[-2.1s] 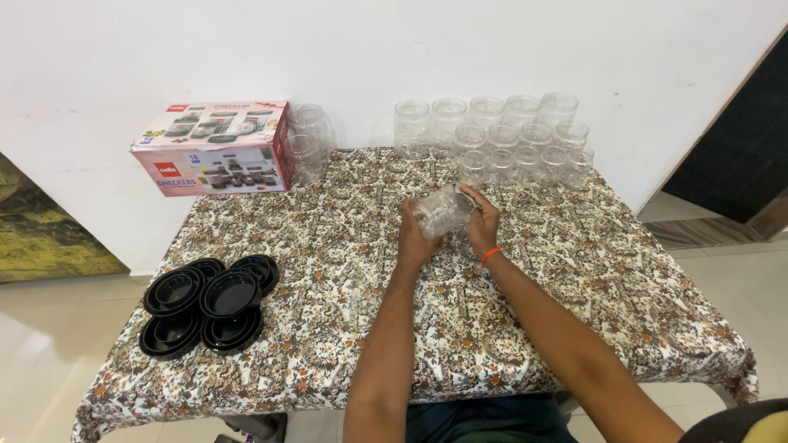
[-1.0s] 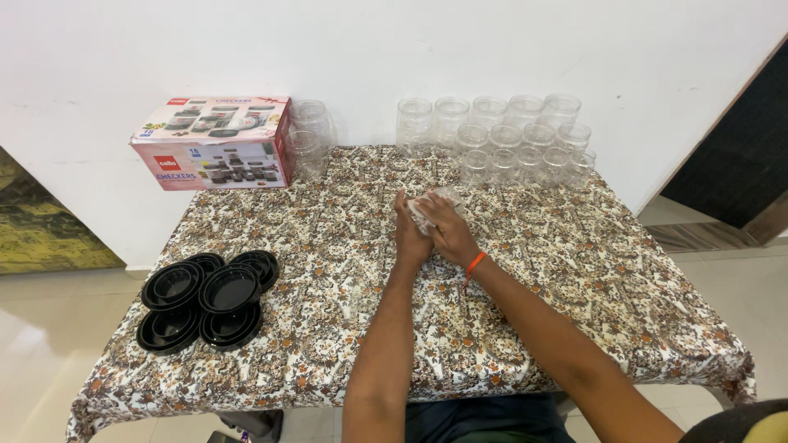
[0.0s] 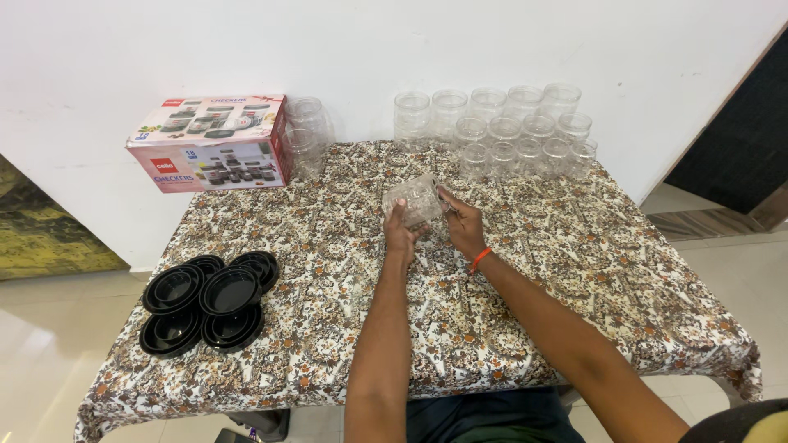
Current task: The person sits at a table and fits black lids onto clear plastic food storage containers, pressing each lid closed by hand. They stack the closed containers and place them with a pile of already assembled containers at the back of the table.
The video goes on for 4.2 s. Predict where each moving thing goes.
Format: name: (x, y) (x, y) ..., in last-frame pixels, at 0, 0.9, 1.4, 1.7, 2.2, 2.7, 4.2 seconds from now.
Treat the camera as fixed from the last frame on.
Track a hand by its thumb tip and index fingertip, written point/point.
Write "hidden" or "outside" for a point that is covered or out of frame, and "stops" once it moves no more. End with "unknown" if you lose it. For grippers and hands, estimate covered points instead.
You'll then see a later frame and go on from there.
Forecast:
grey wiping cloth: (441, 203) (426, 201) (439, 205) (418, 215) (417, 222) (419, 218) (423, 211)
left hand: (403, 200)/(401, 200) (428, 213)/(414, 184) (423, 203)/(410, 197) (395, 202)/(392, 197) (395, 197)/(399, 201) (401, 201)/(413, 201) (405, 206)/(410, 200)
right hand: (441, 205)/(436, 189) (429, 219)/(419, 214) (438, 210)/(425, 206) (429, 230)/(407, 223) (425, 242)/(409, 218) (422, 233)/(413, 212) (423, 241)/(416, 234)

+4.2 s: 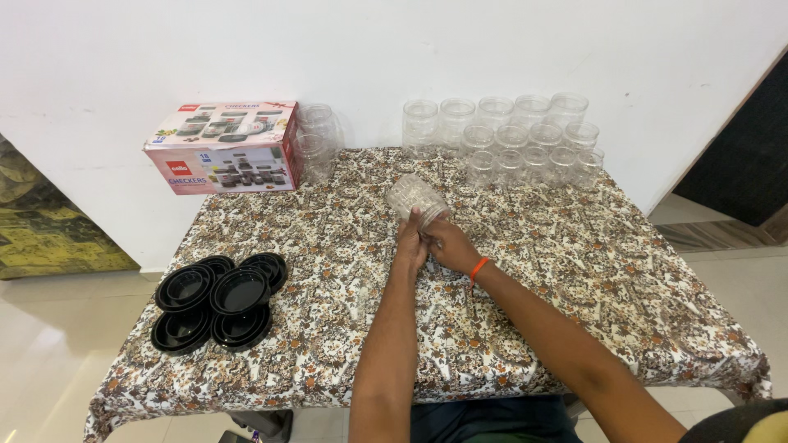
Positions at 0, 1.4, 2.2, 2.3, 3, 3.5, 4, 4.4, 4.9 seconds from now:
medium clear plastic jar: (417, 201) (436, 153) (444, 149) stops
large clear plastic jar: (318, 127) (318, 127) (318, 127) (318, 127) (318, 127) (318, 127) (317, 126) (326, 131) (419, 166)
grey wiping cloth: (431, 215) hidden hidden hidden (451, 168) (455, 201) (457, 205) (456, 203) (467, 199)
left hand: (413, 210)/(418, 205) (447, 225)/(442, 225) (458, 234)/(448, 236) (457, 234)/(448, 236) (344, 165)/(337, 144) (333, 169)/(317, 155) (326, 143)/(309, 112) (329, 128)/(328, 123) (397, 143)/(391, 156)
right hand: (430, 245)/(423, 238) (445, 146)/(442, 148) (455, 136)/(451, 139) (454, 136)/(449, 138) (460, 154)/(454, 155) (461, 188)/(455, 190) (462, 190)/(455, 192) (462, 192)/(455, 191) (472, 189)/(470, 189)

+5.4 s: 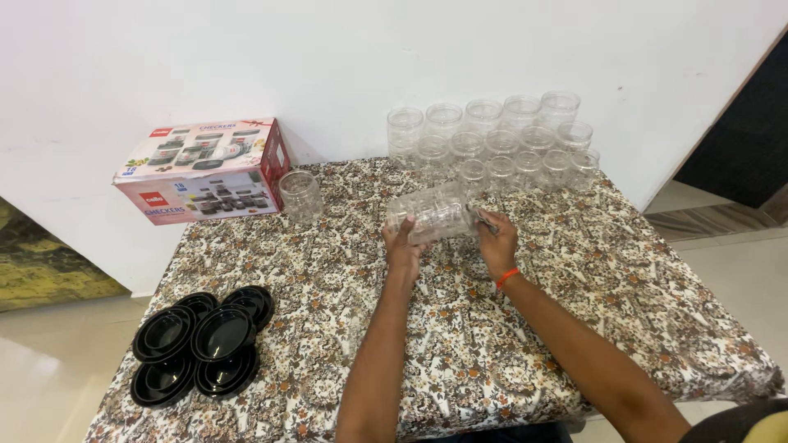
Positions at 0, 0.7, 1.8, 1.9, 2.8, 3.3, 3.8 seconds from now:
large clear plastic jar: (431, 215) (437, 239) (444, 223) (444, 228) (429, 235) (429, 233) (438, 241)
grey wiping cloth: (481, 221) (478, 227) (489, 210) (488, 211) (452, 220) (463, 224) hidden
left hand: (414, 219)/(393, 220) (420, 238)/(422, 234) (409, 229)/(415, 225) (415, 232)/(416, 225) (404, 229)/(399, 225) (400, 230)/(399, 225) (419, 236)/(398, 210)
right hand: (477, 223)/(475, 209) (472, 222)/(469, 207) (487, 212)/(481, 210) (487, 209)/(480, 203) (440, 262)/(446, 215) (467, 243)/(469, 196) (474, 241)/(472, 191)

